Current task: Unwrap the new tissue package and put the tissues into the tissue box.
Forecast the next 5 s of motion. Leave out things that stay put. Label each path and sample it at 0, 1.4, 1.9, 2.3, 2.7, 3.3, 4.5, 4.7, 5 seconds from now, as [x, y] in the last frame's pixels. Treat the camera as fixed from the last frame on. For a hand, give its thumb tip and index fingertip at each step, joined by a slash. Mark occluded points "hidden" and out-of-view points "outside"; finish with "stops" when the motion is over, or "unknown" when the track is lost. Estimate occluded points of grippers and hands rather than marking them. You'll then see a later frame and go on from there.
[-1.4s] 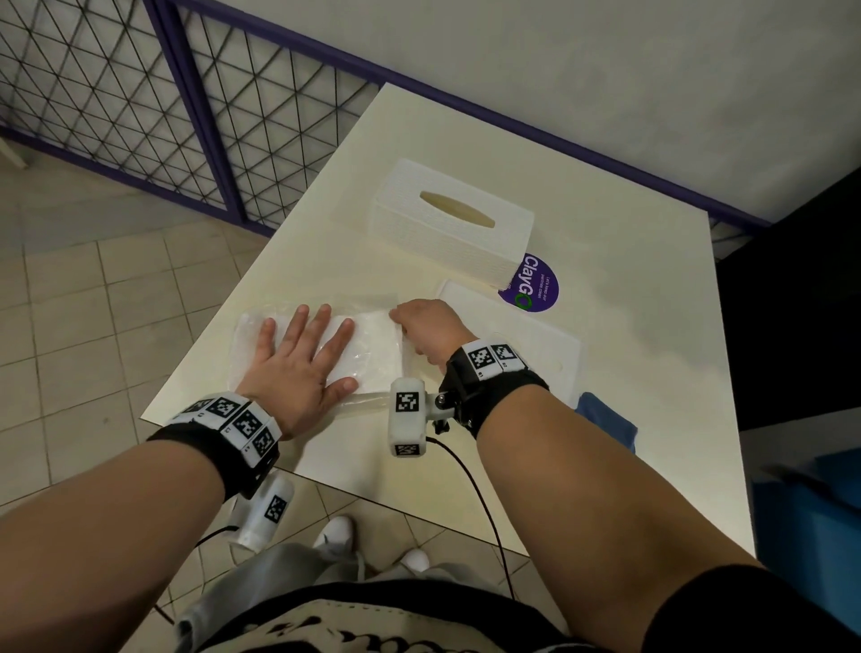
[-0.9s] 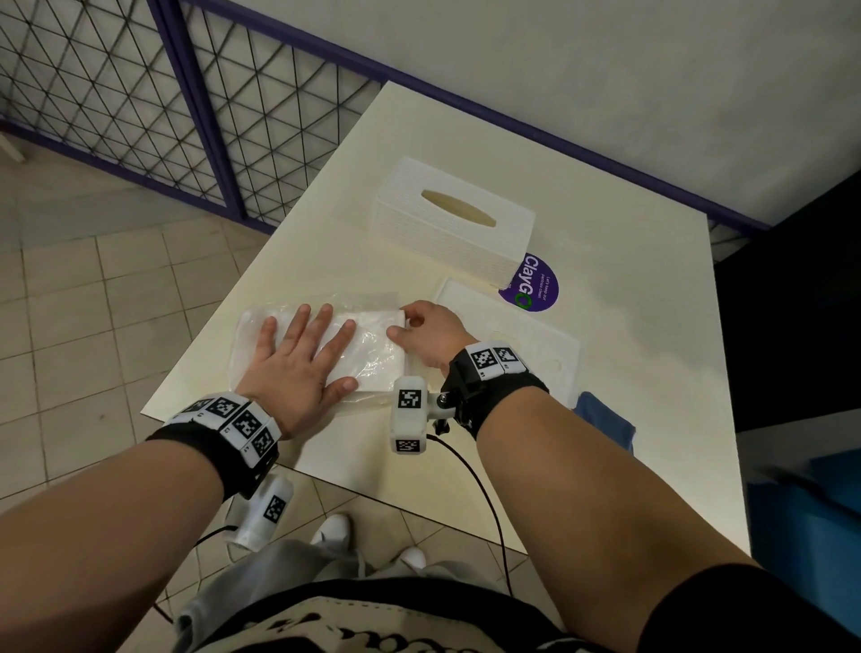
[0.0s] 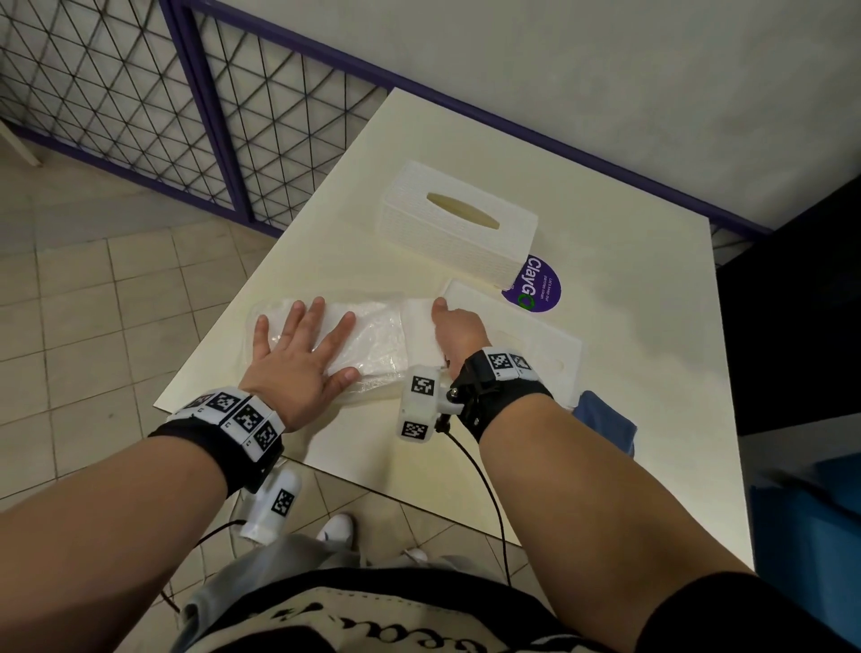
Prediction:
clear plastic tissue wrapper: [330, 345] [364, 332] [364, 332] [364, 332] [364, 332] [364, 332] [288, 326] [283, 330] [276, 332]
stack of white tissues: [397, 337] [490, 368] [482, 398] [487, 412] [519, 341] [509, 333] stops
left hand: [355, 366]/[349, 312] [437, 360]/[439, 328] [431, 394]/[438, 372] [450, 416]/[442, 379] [475, 325]/[458, 285] [440, 303]/[431, 264] [329, 390]/[283, 297] stops
right hand: [428, 307]/[438, 330] [549, 370]/[550, 362] [527, 429]/[542, 412] [529, 432]/[548, 407] [570, 369]/[589, 354] [546, 337]/[551, 317] [331, 317]/[334, 294] [338, 301]/[352, 321] [340, 294]/[354, 317]

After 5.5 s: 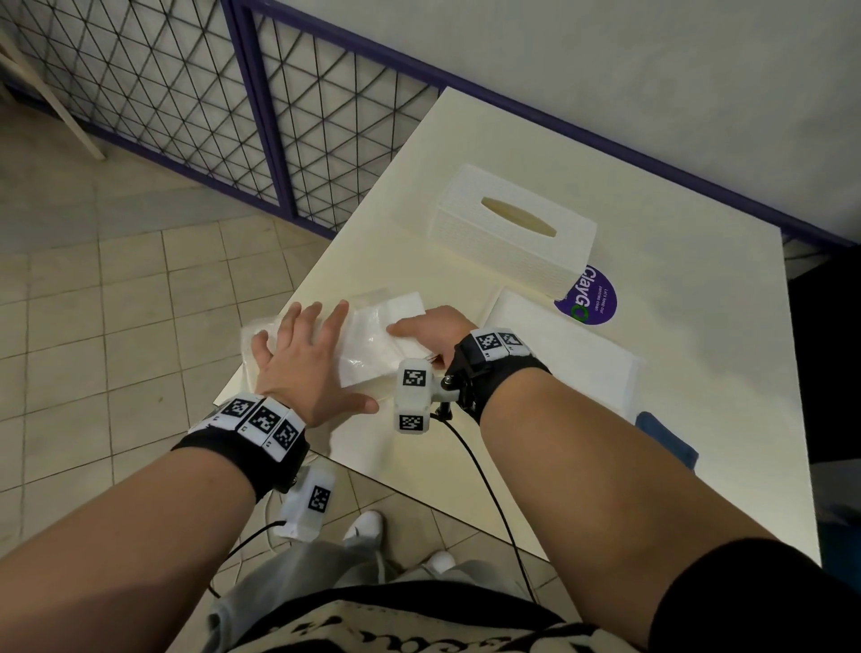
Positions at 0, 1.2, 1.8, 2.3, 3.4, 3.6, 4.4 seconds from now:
clear plastic tissue wrapper: [336, 345] [357, 354] [357, 354] [357, 354] [357, 354] [374, 327] [310, 355]
stack of white tissues: [374, 337] [555, 400] [545, 413] [541, 405] [579, 351] stops
stack of white tissues: hidden [365, 354] [365, 354] [365, 354] [365, 354] [365, 354] [325, 344]
left hand: [383, 401]/[338, 299] [493, 391]/[498, 365] [511, 428]/[493, 375] [490, 403]/[486, 368] [457, 322]/[442, 283] [390, 364]/[332, 285] [351, 401]/[310, 317]
right hand: [387, 324]/[408, 333] [589, 430]/[612, 408] [585, 438]/[605, 398] [582, 432]/[599, 407] [542, 319]/[538, 302] [450, 310]/[435, 300] [350, 351]/[363, 337]

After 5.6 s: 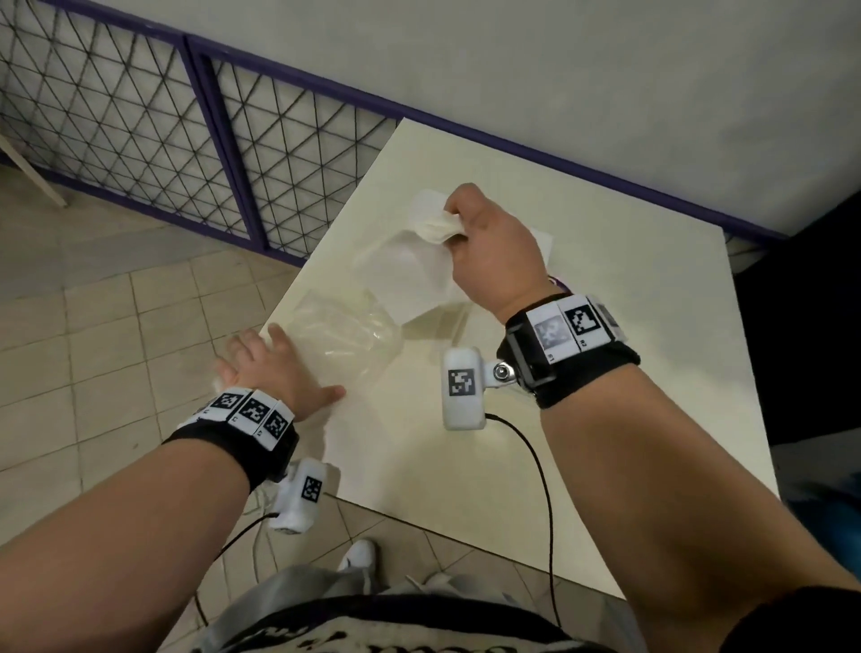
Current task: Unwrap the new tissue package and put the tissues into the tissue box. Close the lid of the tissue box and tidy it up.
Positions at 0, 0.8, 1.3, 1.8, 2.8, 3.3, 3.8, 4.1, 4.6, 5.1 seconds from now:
clear plastic tissue wrapper: [323, 347] [339, 337] stops
white slotted tissue box cover: [541, 248] [541, 248] [541, 248] [541, 248] hidden hidden hidden [624, 318] [595, 325] [611, 319]
stack of white tissues: [410, 267] [512, 415] [513, 399] [548, 341] [541, 336] stops
left hand: [349, 384]/[274, 322] [451, 411]/[453, 379] [460, 383]/[453, 354] [502, 321]/[474, 286] unknown
right hand: [456, 235]/[449, 211] [544, 436]/[554, 409] [548, 421]/[559, 403] [598, 357]/[631, 338] unknown

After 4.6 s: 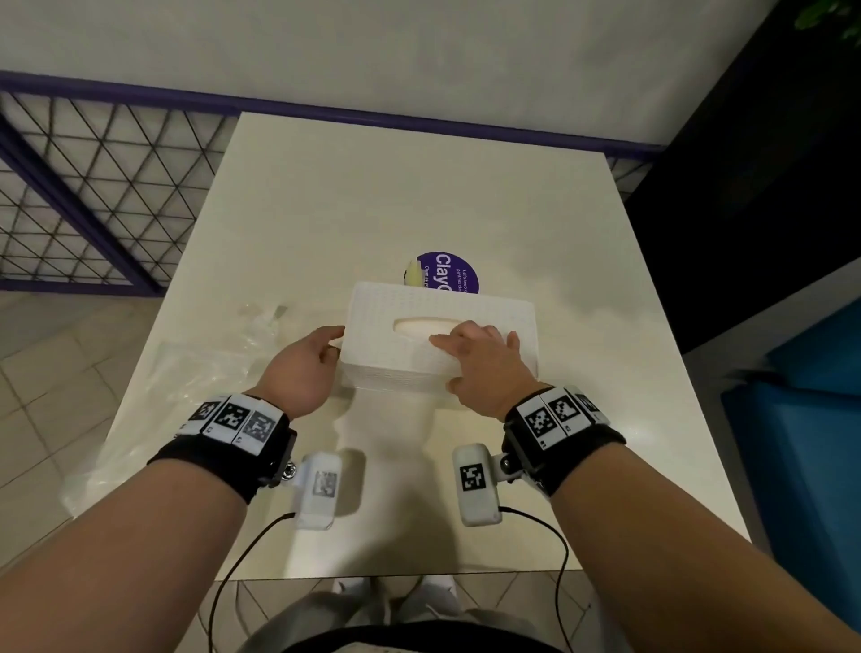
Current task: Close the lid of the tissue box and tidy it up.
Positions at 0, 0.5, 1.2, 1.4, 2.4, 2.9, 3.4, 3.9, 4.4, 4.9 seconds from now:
white slotted tissue box cover: [439, 337] [442, 339] [444, 331] [442, 329] [445, 329] [442, 330] [436, 327] [438, 330] [435, 329] [441, 303]
stack of white tissues: [421, 329] [421, 329] [421, 329] [421, 329] [421, 329] [421, 329] [421, 329] [434, 326] [441, 323] [440, 291]
blue cloth: [559, 470] [559, 470] [559, 470] [569, 413] [599, 407] stops
left hand: [329, 347]/[342, 326] [379, 336]/[371, 299] [394, 330]/[382, 297] [461, 368]/[463, 330] [413, 342]/[383, 307] [418, 343]/[384, 302] [418, 343]/[384, 302] [417, 342]/[384, 302] [397, 342]/[358, 296] [360, 327]/[358, 306]
right hand: [449, 381]/[432, 334] [498, 355]/[513, 305] [551, 367]/[554, 343] [527, 419]/[532, 376] [509, 349]/[513, 314] [482, 336]/[482, 326] [436, 330]/[440, 324] [454, 323]/[445, 324] [506, 322]/[502, 307] [505, 328]/[510, 300]

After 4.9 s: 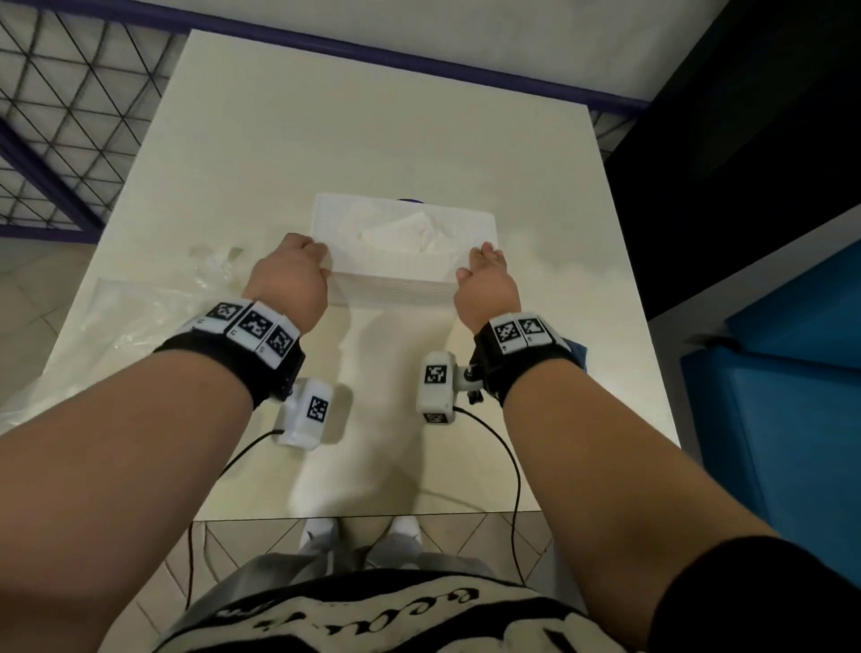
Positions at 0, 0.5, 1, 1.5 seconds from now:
clear plastic tissue wrapper: [128, 330] [128, 330] [162, 363] [267, 308]
left hand: [318, 270]/[317, 249] [262, 274]/[256, 219] [86, 356]/[46, 374] [203, 311]/[183, 323]
right hand: [471, 278]/[478, 250] [375, 271]/[365, 251] [134, 351]/[195, 367] [295, 301]/[291, 289]

